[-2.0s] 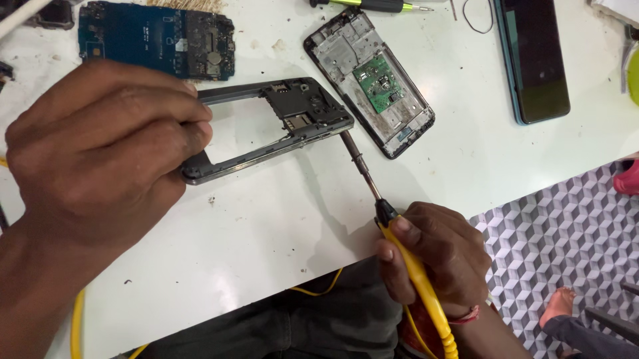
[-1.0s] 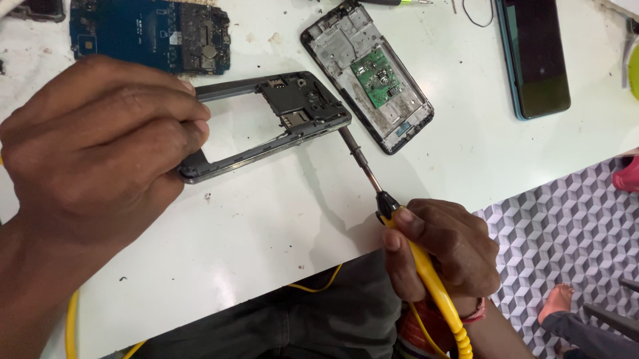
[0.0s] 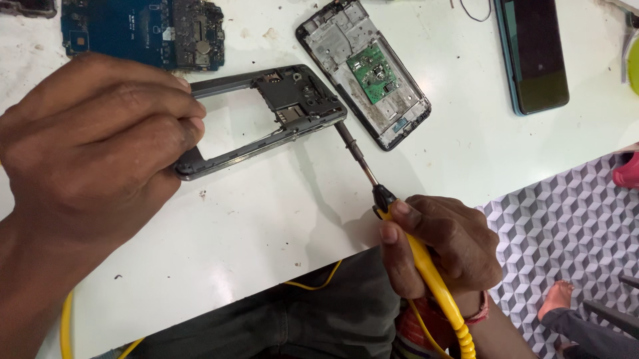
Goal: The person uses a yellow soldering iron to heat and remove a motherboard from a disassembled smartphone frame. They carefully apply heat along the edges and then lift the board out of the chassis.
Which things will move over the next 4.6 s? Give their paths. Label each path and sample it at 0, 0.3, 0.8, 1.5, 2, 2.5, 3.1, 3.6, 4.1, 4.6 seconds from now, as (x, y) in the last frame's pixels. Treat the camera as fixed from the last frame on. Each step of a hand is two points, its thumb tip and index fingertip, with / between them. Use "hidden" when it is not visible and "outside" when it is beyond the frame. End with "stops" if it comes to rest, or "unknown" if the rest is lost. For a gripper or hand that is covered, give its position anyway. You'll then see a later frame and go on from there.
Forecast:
yellow soldering iron: (388, 206) (388, 205) (389, 204) (389, 201) (392, 202) (393, 200) (390, 200) (427, 195) (404, 184) (402, 186)
dark phone frame with motherboard: (255, 119) (254, 118) (255, 117) (253, 117) (256, 119) (253, 119) (260, 125) (186, 71) (192, 83) (210, 84)
left hand: (191, 93)/(179, 133) (191, 94)/(179, 135) (192, 90)/(180, 131) (187, 91)/(179, 131) (189, 94)/(181, 131) (187, 100)/(176, 132) (231, 142)/(231, 125) (171, 69)/(161, 85) (171, 83)/(133, 1) (179, 94)/outside
right hand: (399, 211)/(403, 208) (398, 208)/(402, 210) (399, 208)/(404, 210) (398, 208)/(405, 209) (405, 206)/(409, 209) (406, 206)/(414, 209) (397, 210)/(409, 204) (450, 226)/(458, 203) (405, 209)/(432, 191) (403, 210)/(428, 190)

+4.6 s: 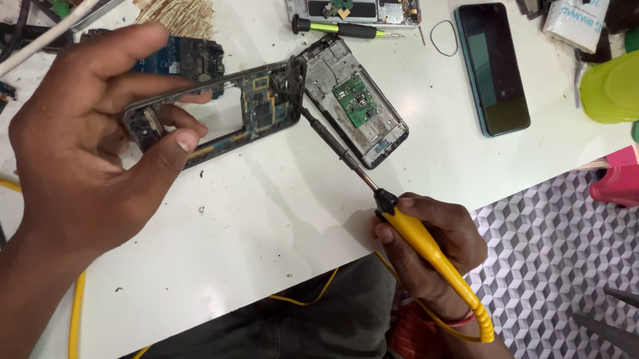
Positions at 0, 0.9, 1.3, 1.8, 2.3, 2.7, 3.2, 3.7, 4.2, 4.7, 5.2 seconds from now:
yellow soldering iron: (385, 201) (383, 193) (401, 186) (392, 186) (394, 197) (421, 180) (413, 191) (406, 197) (406, 195) (391, 203) (392, 201)
dark phone frame with motherboard: (216, 115) (219, 102) (217, 96) (218, 97) (213, 95) (232, 120) (210, 120) (194, 118) (208, 133) (191, 119) (180, 113)
left hand: (188, 123)/(155, 36) (196, 118)/(174, 50) (189, 114)/(170, 48) (187, 115)/(169, 50) (185, 113)/(171, 51) (187, 120)/(177, 49) (119, 64)/(148, 26) (102, 57)/(130, 30) (131, 73)/(158, 46) (106, 60)/(135, 37) (94, 59)/(120, 40)
right hand: (388, 223)/(408, 204) (385, 211)/(404, 192) (413, 211)/(422, 184) (400, 209)/(410, 185) (406, 216)/(410, 194) (446, 203)/(439, 181) (437, 217)/(433, 191) (426, 224)/(424, 197) (427, 221)/(428, 187) (403, 231)/(413, 197) (403, 230)/(411, 199)

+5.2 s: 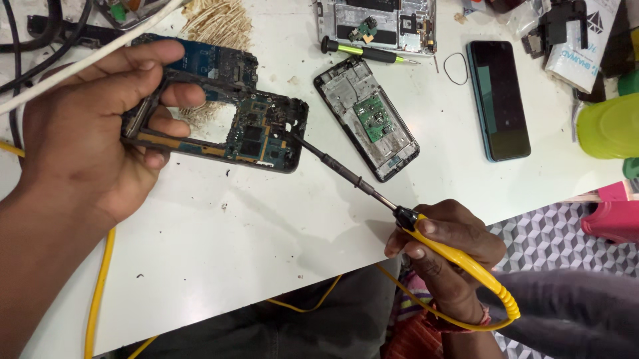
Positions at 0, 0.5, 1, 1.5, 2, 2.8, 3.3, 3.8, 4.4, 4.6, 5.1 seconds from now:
yellow soldering iron: (406, 218) (414, 215) (391, 218) (367, 228) (373, 230) (374, 226) (376, 232) (388, 226) (365, 229) (356, 228) (377, 232)
dark phone frame with motherboard: (216, 124) (200, 98) (230, 109) (221, 101) (207, 81) (241, 108) (248, 112) (265, 116) (280, 119) (286, 123) (296, 132)
left hand: (148, 72)/(172, 56) (124, 60)/(153, 45) (160, 71)/(174, 38) (141, 65)/(159, 43) (120, 52)/(130, 33) (183, 86)/(191, 48) (214, 103)/(205, 51) (235, 139)/(213, 51) (263, 176)/(223, 50) (259, 175)/(233, 56) (267, 178)/(253, 73)
right hand: (415, 247)/(425, 217) (429, 239)/(432, 218) (385, 243)/(395, 222) (358, 243)/(363, 236) (369, 245)/(374, 240) (373, 234)/(387, 216) (371, 242)/(390, 225) (382, 236)/(403, 227) (351, 237)/(364, 236) (345, 241)/(355, 230) (388, 238)/(395, 227)

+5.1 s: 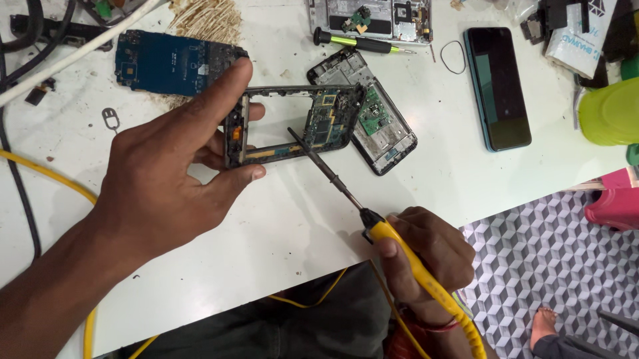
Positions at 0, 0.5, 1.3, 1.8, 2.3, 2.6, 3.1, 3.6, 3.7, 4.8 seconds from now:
yellow soldering iron: (376, 224) (389, 232) (381, 227) (384, 233) (385, 232) (375, 232) (367, 224) (365, 226) (364, 220) (363, 210)
dark phone frame with motherboard: (291, 124) (288, 120) (284, 115) (283, 117) (281, 120) (277, 118) (277, 115) (279, 114) (275, 110) (273, 95)
left hand: (261, 172)/(242, 61) (254, 164)/(230, 55) (249, 156)/(231, 53) (246, 157)/(227, 49) (247, 155)/(247, 67) (247, 155)/(248, 70) (247, 155)/(271, 101) (239, 150)/(244, 82) (236, 147)/(245, 83) (236, 143)/(212, 39)
right hand: (387, 230)/(395, 219) (398, 232)/(395, 234) (395, 232)/(402, 223) (399, 237)/(402, 228) (394, 244)/(408, 229) (380, 251)/(399, 230) (365, 235)/(388, 228) (361, 237)/(379, 227) (357, 236)/(374, 227) (350, 239)/(376, 215)

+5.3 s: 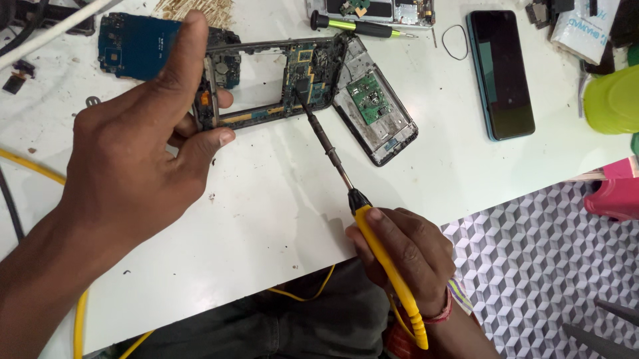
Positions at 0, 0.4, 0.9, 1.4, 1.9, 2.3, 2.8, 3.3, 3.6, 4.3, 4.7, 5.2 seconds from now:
yellow soldering iron: (360, 205) (374, 204) (369, 205) (367, 207) (383, 207) (372, 206) (359, 213) (366, 214) (405, 202) (410, 195) (390, 192) (398, 191)
dark phone frame with motherboard: (269, 83) (270, 83) (271, 82) (271, 84) (274, 88) (275, 87) (271, 85) (272, 89) (277, 88) (280, 87) stops
left hand: (227, 131)/(200, 22) (226, 129)/(199, 18) (227, 129)/(201, 18) (226, 128)/(200, 13) (227, 131)/(202, 18) (227, 129)/(205, 17) (228, 132)/(204, 15) (227, 134)/(200, 20) (229, 132)/(204, 25) (227, 133)/(208, 26) (227, 134)/(208, 24) (227, 134)/(227, 47)
right hand: (350, 228)/(372, 208) (363, 226)/(389, 207) (358, 226)/(383, 205) (366, 223)/(383, 209) (381, 220)/(402, 209) (367, 222)/(388, 208) (357, 232)/(371, 215) (368, 228)/(384, 213) (406, 217)/(424, 208) (403, 224)/(430, 196) (382, 217)/(411, 189) (389, 217)/(420, 190)

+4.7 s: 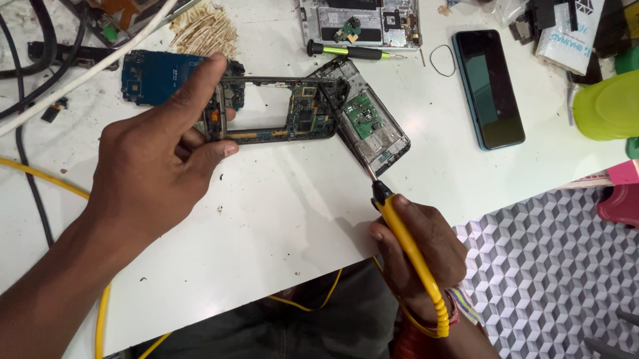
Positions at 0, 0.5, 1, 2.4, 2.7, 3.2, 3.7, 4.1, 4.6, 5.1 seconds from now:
yellow soldering iron: (383, 196) (390, 196) (393, 190) (379, 210) (373, 206) (366, 209) (374, 208) (374, 210) (370, 206) (369, 211)
dark phone frame with motherboard: (278, 109) (281, 110) (279, 110) (281, 116) (289, 123) (287, 123) (289, 123) (288, 124) (290, 124) (293, 130)
left hand: (234, 149)/(216, 58) (234, 149)/(232, 75) (233, 149)/(233, 76) (236, 161)/(223, 70) (245, 164)/(236, 73) (242, 162)/(236, 75) (243, 162)/(237, 75) (245, 165)/(236, 78) (244, 165)/(243, 84) (250, 168)/(248, 84)
right hand: (377, 220)/(401, 193) (383, 220)/(410, 193) (394, 218)/(412, 189) (376, 252)/(400, 211) (363, 249)/(392, 209) (358, 251)/(385, 210) (366, 253)/(391, 210) (366, 251)/(392, 211) (359, 248)/(388, 207) (359, 257)/(385, 211)

